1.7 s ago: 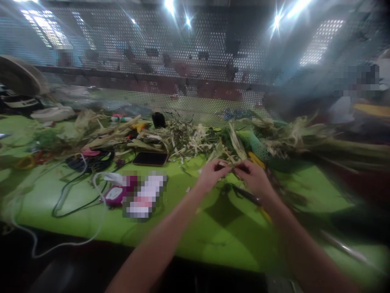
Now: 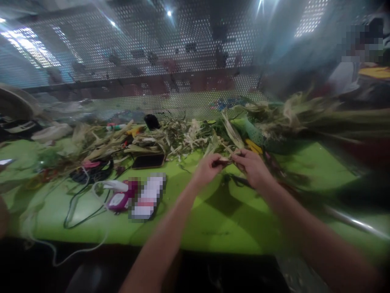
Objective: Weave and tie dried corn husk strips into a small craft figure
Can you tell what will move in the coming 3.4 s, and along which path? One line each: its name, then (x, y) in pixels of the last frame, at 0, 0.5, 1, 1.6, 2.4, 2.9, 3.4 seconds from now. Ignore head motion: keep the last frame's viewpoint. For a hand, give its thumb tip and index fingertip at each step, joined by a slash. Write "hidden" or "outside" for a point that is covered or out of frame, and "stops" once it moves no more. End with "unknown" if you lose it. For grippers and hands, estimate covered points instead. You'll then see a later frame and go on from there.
left hand: (226, 167)/(226, 163) (228, 164)/(227, 159) (227, 159)/(226, 158) (222, 162)/(228, 159) (227, 158)/(224, 156) (227, 161)/(225, 158) (227, 164)/(224, 160)
right hand: (230, 154)/(235, 158) (232, 152)/(234, 154) (232, 156)/(230, 151) (227, 156)/(230, 157) (225, 160)/(228, 159) (233, 153)/(236, 156) (230, 157)/(233, 158)

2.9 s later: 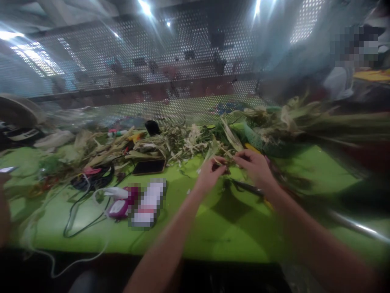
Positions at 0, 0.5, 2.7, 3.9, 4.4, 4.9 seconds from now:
yellow-handled scissors: (258, 192) (258, 192) (264, 184) (248, 183) (248, 180) (261, 188)
small woven corn husk figure: (228, 161) (226, 164) (217, 159) (221, 162) (222, 163) (220, 169)
left hand: (227, 166)/(225, 163) (226, 169)/(224, 165) (219, 159)/(216, 159) (225, 168)/(223, 166) (225, 164)/(224, 164) (217, 160)/(223, 157)
right hand: (233, 158)/(235, 160) (230, 162)/(233, 163) (261, 194)/(259, 175) (247, 191)/(244, 177) (247, 188)/(245, 180) (269, 190)/(264, 181)

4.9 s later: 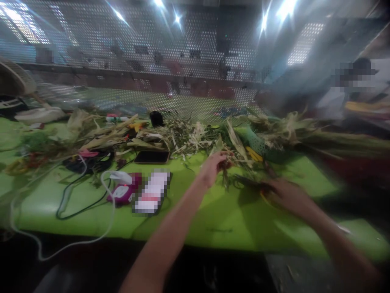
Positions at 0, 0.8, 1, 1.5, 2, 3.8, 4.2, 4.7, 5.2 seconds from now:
yellow-handled scissors: (261, 187) (252, 181) (252, 181) (252, 181) (252, 181) hidden (269, 186) stops
small woven corn husk figure: (227, 165) (235, 165) (236, 166) (237, 167) (236, 167) (232, 171) (231, 175) stops
left hand: (226, 157)/(230, 154) (234, 161)/(229, 159) (237, 164)/(230, 162) (234, 162)/(230, 166) (236, 165)/(232, 167) (232, 172)/(232, 173) (231, 177)/(233, 178) stops
right hand: (266, 190)/(262, 182) (239, 165)/(240, 168) (238, 166)/(239, 165) (241, 164)/(245, 164) (238, 167)/(238, 164) unknown

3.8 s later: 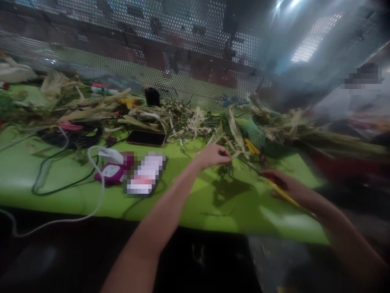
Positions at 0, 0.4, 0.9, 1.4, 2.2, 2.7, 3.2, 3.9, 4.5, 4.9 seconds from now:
yellow-handled scissors: hidden (264, 178) (263, 179) (264, 179) (269, 168) (253, 157) (251, 157) (254, 155) (246, 163) (243, 164)
small woven corn husk figure: (231, 160) (230, 164) (230, 165) (231, 165) (230, 150) (238, 152) (232, 147) (235, 159) (234, 146) (233, 144)
left hand: (231, 161)/(230, 162) (229, 166)/(231, 167) (229, 166)/(230, 167) (230, 167)/(230, 167) (228, 148)/(228, 146) (234, 149)/(233, 145) (229, 144)/(232, 145) (238, 161)/(233, 159) (232, 146)/(226, 146) (231, 146)/(225, 145)

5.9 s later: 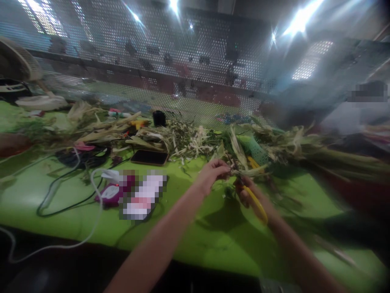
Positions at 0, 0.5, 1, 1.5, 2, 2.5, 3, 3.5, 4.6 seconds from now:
yellow-handled scissors: (245, 187) (245, 187) (247, 186) (261, 201) hidden hidden hidden hidden hidden
left hand: (232, 170)/(227, 169) (232, 170)/(226, 169) (232, 166)/(225, 167) (232, 167)/(226, 163) (234, 171)/(230, 164) (235, 173)/(232, 172) (232, 166)/(228, 168) (232, 166)/(229, 170) (236, 181)/(235, 180)
right hand: (240, 191)/(234, 182) (240, 191)/(237, 186) (239, 188)/(239, 184) (270, 200)/(267, 193) (232, 182)/(231, 181) (235, 181)/(237, 184) (234, 183)/(234, 182) (233, 186)/(232, 185) (241, 177)/(242, 180)

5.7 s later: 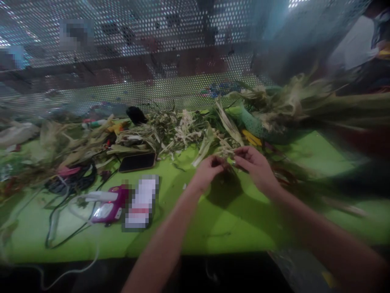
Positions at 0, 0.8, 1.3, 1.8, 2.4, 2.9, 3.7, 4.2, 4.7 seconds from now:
small woven corn husk figure: (229, 160) (228, 159) (233, 159) (230, 158) (236, 164) (221, 175) stops
wide pale corn husk piece: (205, 146) (205, 146) (205, 146) (205, 146) (205, 146) (205, 146) (207, 137) (203, 139) (211, 142)
left hand: (228, 167)/(224, 165) (225, 164)/(223, 162) (229, 166)/(229, 168) (226, 159)/(226, 160) (232, 164)/(229, 174) (252, 199)/(244, 198) (217, 150)/(218, 157) (205, 147)/(209, 150) (206, 148)/(207, 154)
right hand: (234, 157)/(235, 154) (232, 160)/(233, 154) (234, 158)/(240, 159) (232, 160)/(234, 160) (241, 152)/(244, 153) (219, 137)/(224, 140) (217, 142)/(217, 143) (212, 151)/(211, 144) (219, 148)/(218, 146)

